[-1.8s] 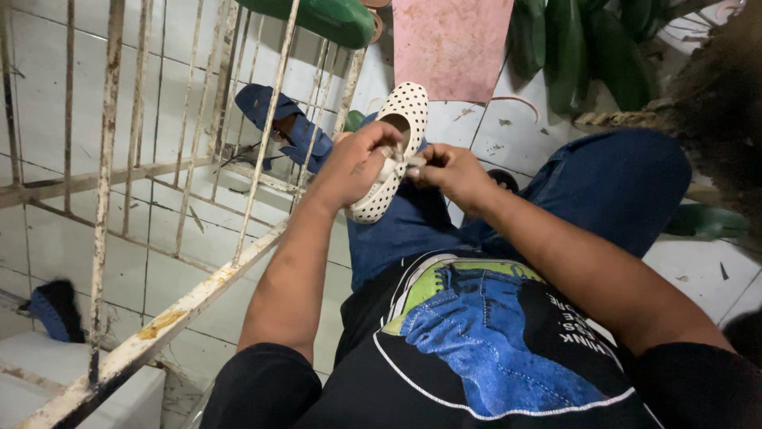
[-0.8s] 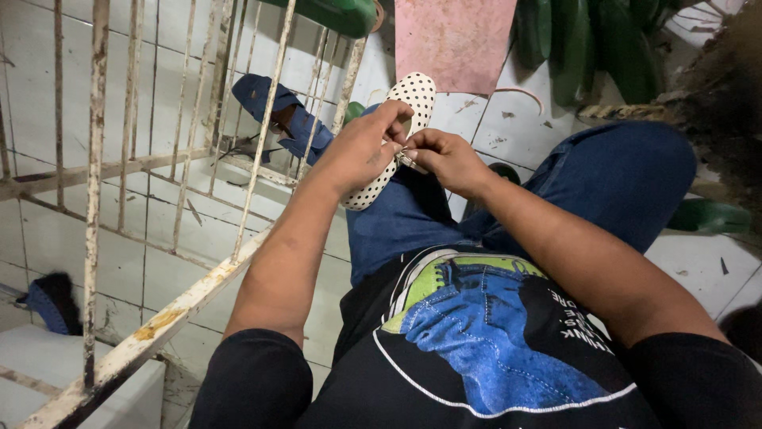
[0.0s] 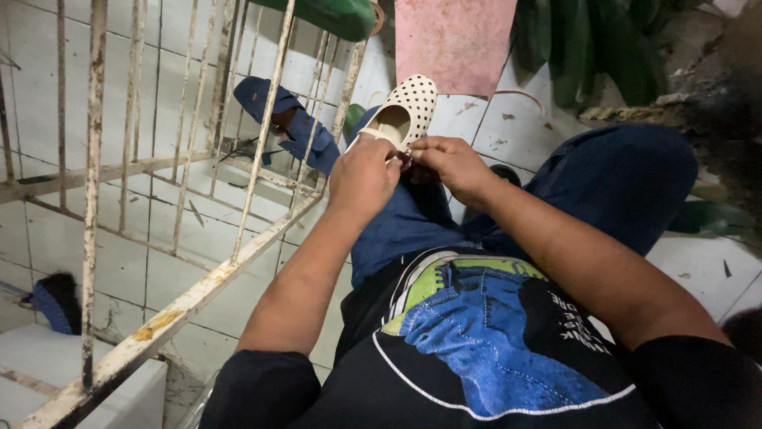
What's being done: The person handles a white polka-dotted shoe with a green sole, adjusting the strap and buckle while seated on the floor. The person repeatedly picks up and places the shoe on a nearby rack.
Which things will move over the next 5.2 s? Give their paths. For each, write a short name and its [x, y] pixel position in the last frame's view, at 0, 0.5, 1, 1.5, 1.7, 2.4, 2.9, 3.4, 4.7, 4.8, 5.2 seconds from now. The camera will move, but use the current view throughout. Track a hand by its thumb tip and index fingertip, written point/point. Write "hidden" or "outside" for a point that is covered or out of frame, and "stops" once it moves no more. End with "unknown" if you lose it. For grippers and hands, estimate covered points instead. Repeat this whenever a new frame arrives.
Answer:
white polka-dot shoe with strap: [387, 133] [384, 133] [383, 133] [392, 135] [404, 136] [458, 64] [443, 61] [435, 39] [486, 56] [496, 99] [451, 13]
left hand: [399, 162]/[389, 155] [397, 159]/[393, 155] [399, 162]/[395, 159] [389, 135]/[382, 147] [389, 131]/[385, 147] [365, 87]/[417, 89] [311, 32]/outside [368, 35]/[438, 2] [432, 7]/[509, 24] [448, 17]/[514, 43] outside
right hand: [414, 152]/[403, 156] [414, 155]/[410, 149] [408, 157]/[405, 151] [404, 147]/[409, 139] [431, 119]/[446, 112] [492, 75]/[480, 50] [533, 95]/[525, 55] [510, 112]/[548, 48] [590, 39]/outside [621, 0]/outside [500, 117]/[498, 88]

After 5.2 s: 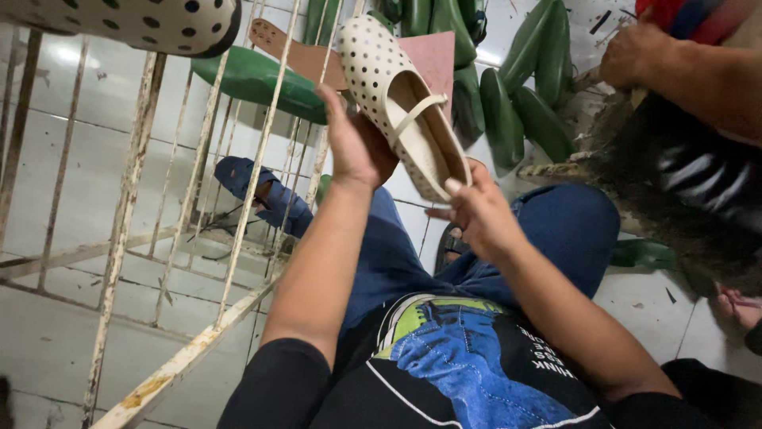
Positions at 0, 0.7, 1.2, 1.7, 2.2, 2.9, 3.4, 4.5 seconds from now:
white polka-dot shoe with strap: [402, 107] [400, 122] [399, 119] [406, 120] [399, 139] [408, 152] [376, 164] [367, 154]
left hand: [314, 88]/[397, 70] [339, 74]/[412, 82] [328, 70]/[417, 63] [333, 69]/[424, 59] [323, 64]/[396, 47] [343, 71]/[413, 72] [321, 79]/[394, 75] [318, 127]/[394, 122]
right hand: [452, 182]/[447, 159] [426, 220]/[439, 212] [421, 224]/[446, 202] [433, 217]/[437, 187] [447, 236]/[445, 196] [432, 163]/[450, 148] [417, 265]/[402, 223] [401, 257]/[393, 213]

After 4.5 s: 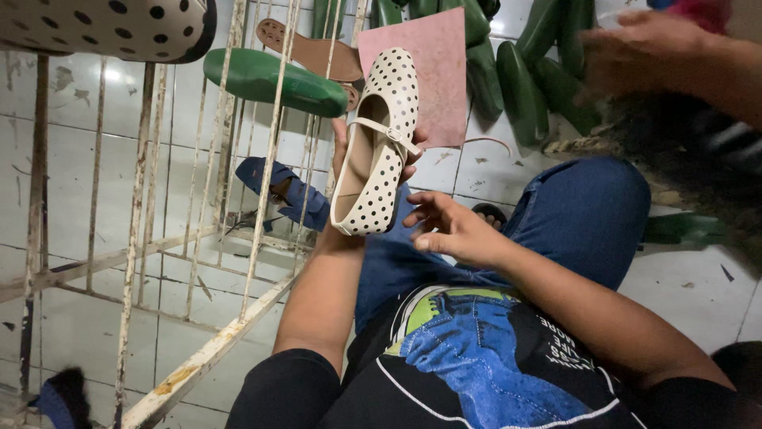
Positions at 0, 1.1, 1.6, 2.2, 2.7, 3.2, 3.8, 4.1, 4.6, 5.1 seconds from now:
white polka-dot shoe with strap: [377, 143] [413, 139] [422, 114] [439, 109] [432, 143] [448, 133] [439, 148] [442, 152] [442, 157] [441, 161]
left hand: [327, 120]/[403, 107] [371, 100]/[377, 76] [354, 100]/[348, 86] [360, 157]/[376, 147] [389, 129]/[468, 134] [415, 156]/[420, 116] [416, 147]/[432, 127] [415, 152]/[428, 129] [419, 156]/[434, 138] [418, 159]/[435, 145]
right hand: [419, 245]/[409, 200] [468, 185]/[435, 172] [501, 131]/[482, 123] [519, 51]/[498, 72] [494, 50]/[459, 54] [458, 141]/[446, 114] [456, 121]/[462, 112] [443, 128]/[440, 113] stops

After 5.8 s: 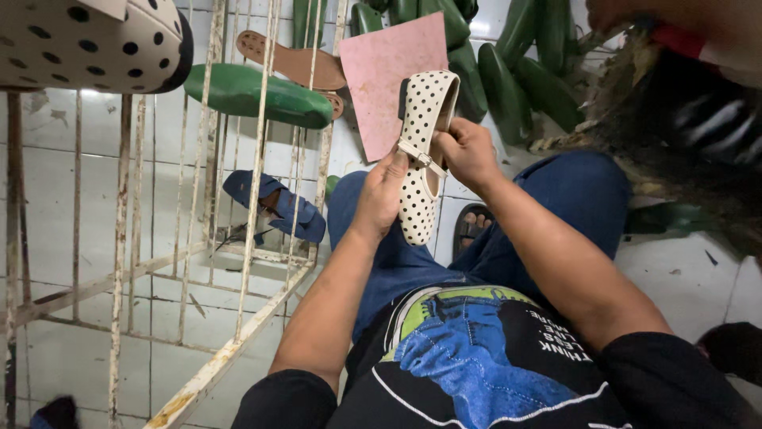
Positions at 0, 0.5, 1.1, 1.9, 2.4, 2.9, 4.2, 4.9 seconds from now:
white polka-dot shoe with strap: [423, 155] [425, 159] [418, 165] [365, 153] [377, 176] [384, 177] [367, 134] [395, 133]
left hand: [400, 153]/[420, 147] [405, 157]/[423, 150] [394, 161]/[413, 152] [321, 122]/[331, 107] [336, 125]/[364, 132] [352, 127]/[369, 124] [304, 81]/[376, 57] [354, 87]/[385, 73]
right hand: [432, 127]/[424, 124] [434, 118]/[430, 114] [454, 104]/[452, 88] [423, 177]/[422, 167] [386, 217]/[390, 213] [391, 217]/[390, 213] [438, 209]/[426, 193] [406, 193]/[412, 164]

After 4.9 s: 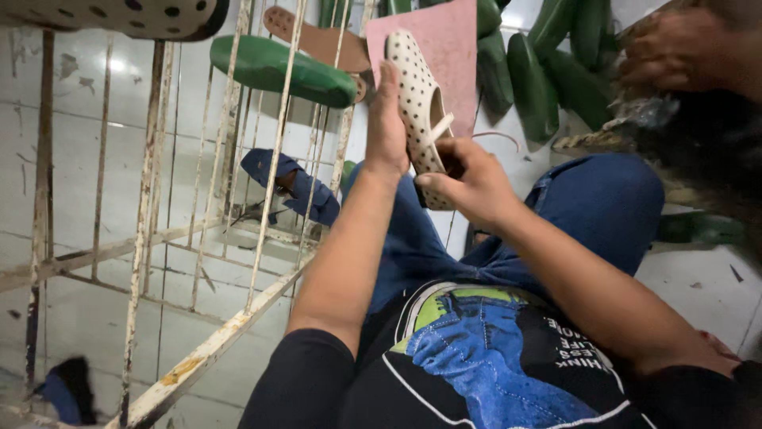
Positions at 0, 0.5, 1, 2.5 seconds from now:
white polka-dot shoe with strap: [420, 119] [418, 138] [404, 122] [412, 86]
left hand: [382, 67]/[415, 56] [367, 81]/[403, 72] [342, 68]/[410, 63] [371, 89]/[418, 76]
right hand: [426, 182]/[435, 153] [430, 216]/[443, 203] [439, 232]/[441, 210] [489, 114]/[456, 131]

